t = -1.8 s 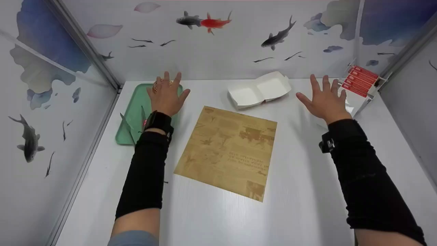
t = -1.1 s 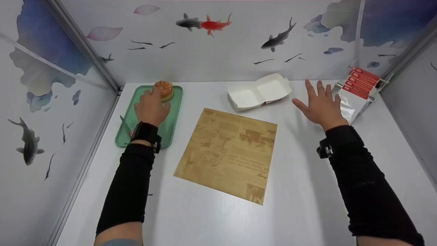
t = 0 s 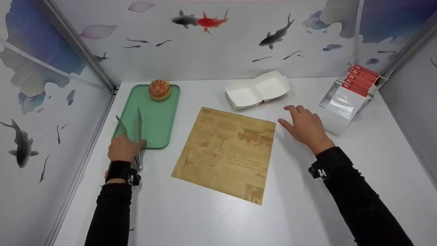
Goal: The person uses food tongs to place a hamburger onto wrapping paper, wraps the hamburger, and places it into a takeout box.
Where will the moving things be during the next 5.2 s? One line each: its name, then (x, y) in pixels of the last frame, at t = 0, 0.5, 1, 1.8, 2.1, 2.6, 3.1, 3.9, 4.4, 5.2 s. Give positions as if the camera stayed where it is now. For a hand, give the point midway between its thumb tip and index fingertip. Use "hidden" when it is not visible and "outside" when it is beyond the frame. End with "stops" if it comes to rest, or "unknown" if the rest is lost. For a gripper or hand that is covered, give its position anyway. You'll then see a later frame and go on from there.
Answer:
metal food tongs: (134, 138) (134, 138) (133, 138) (139, 135) (147, 127) (188, 124) (227, 125) (243, 129) (247, 129) (248, 131)
left hand: (142, 143) (142, 144) (141, 145) (147, 141) (157, 134) (195, 130) (232, 131) (239, 140) (177, 129) (178, 138)
right hand: (285, 115) (283, 120) (281, 122) (279, 125) (272, 126) (247, 135) (232, 137) (242, 136) (248, 136) (248, 138)

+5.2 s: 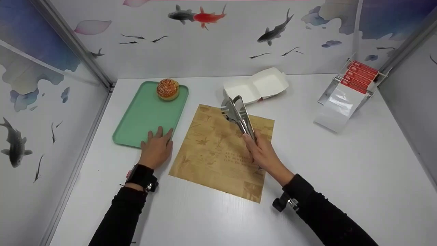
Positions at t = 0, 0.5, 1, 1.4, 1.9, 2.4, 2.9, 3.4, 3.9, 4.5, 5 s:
metal food tongs: (247, 128) (245, 130) (227, 124) (210, 116) (201, 111) (196, 112) (196, 111) (197, 112) (203, 109) (225, 117) (245, 133)
sesame bun hamburger: (168, 90) (168, 90) (168, 90) (168, 90) (168, 90) (168, 90) (174, 89) (172, 89) (173, 87) (189, 96) (210, 112)
green plastic tray: (152, 114) (159, 117) stops
left hand: (175, 136) (180, 142) (204, 156) (202, 159) (181, 151) stops
right hand: (246, 136) (245, 138) (230, 127) (213, 119) (203, 115) (198, 117) (200, 115) (198, 114) (204, 114) (226, 123) (248, 140)

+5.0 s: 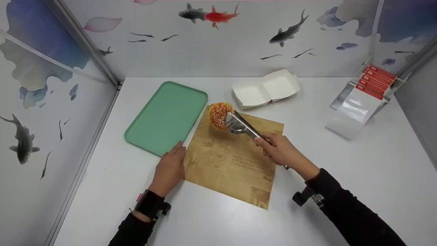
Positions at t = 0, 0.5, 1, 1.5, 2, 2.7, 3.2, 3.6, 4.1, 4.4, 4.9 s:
metal food tongs: (255, 137) (268, 152) (275, 158) (275, 158) (277, 156) (275, 144) (256, 148) (231, 147) (220, 146) (204, 137) (162, 129)
sesame bun hamburger: (221, 116) (232, 134) (240, 141) (241, 144) stops
left hand: (187, 154) (187, 155) (187, 155) (187, 155) (190, 156) (192, 154) (228, 155) (241, 154) (229, 149) (212, 142) (170, 132)
right hand: (258, 143) (271, 160) (279, 167) (279, 166) (280, 164) (276, 153) (253, 150) (238, 150) (227, 160) (224, 173) (245, 182)

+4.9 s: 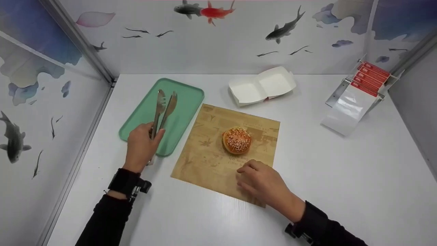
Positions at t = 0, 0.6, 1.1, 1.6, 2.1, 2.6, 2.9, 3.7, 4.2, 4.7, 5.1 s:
metal food tongs: (158, 126) (146, 132) stops
brown printed wrapping paper: (229, 153) (229, 153) (231, 153) (238, 156) (240, 157) stops
left hand: (166, 129) (152, 136) (152, 126) (189, 126) (203, 124) (205, 126) (208, 128) (224, 126) (242, 138) (249, 143) (252, 147)
right hand: (241, 179) (247, 176) (252, 172) (262, 173) (266, 174) stops

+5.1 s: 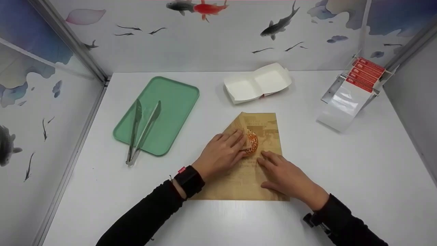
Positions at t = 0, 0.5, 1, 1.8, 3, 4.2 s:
right hand: (262, 172) (263, 173) (281, 193) (271, 165) (248, 143) (258, 134)

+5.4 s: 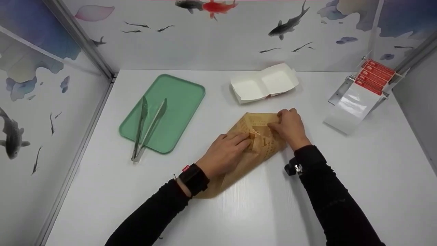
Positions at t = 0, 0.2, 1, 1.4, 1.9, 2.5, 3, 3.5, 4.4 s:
right hand: (276, 122) (274, 124) (275, 119) (274, 123) (267, 123) (267, 123) (268, 121) (258, 127) (250, 140)

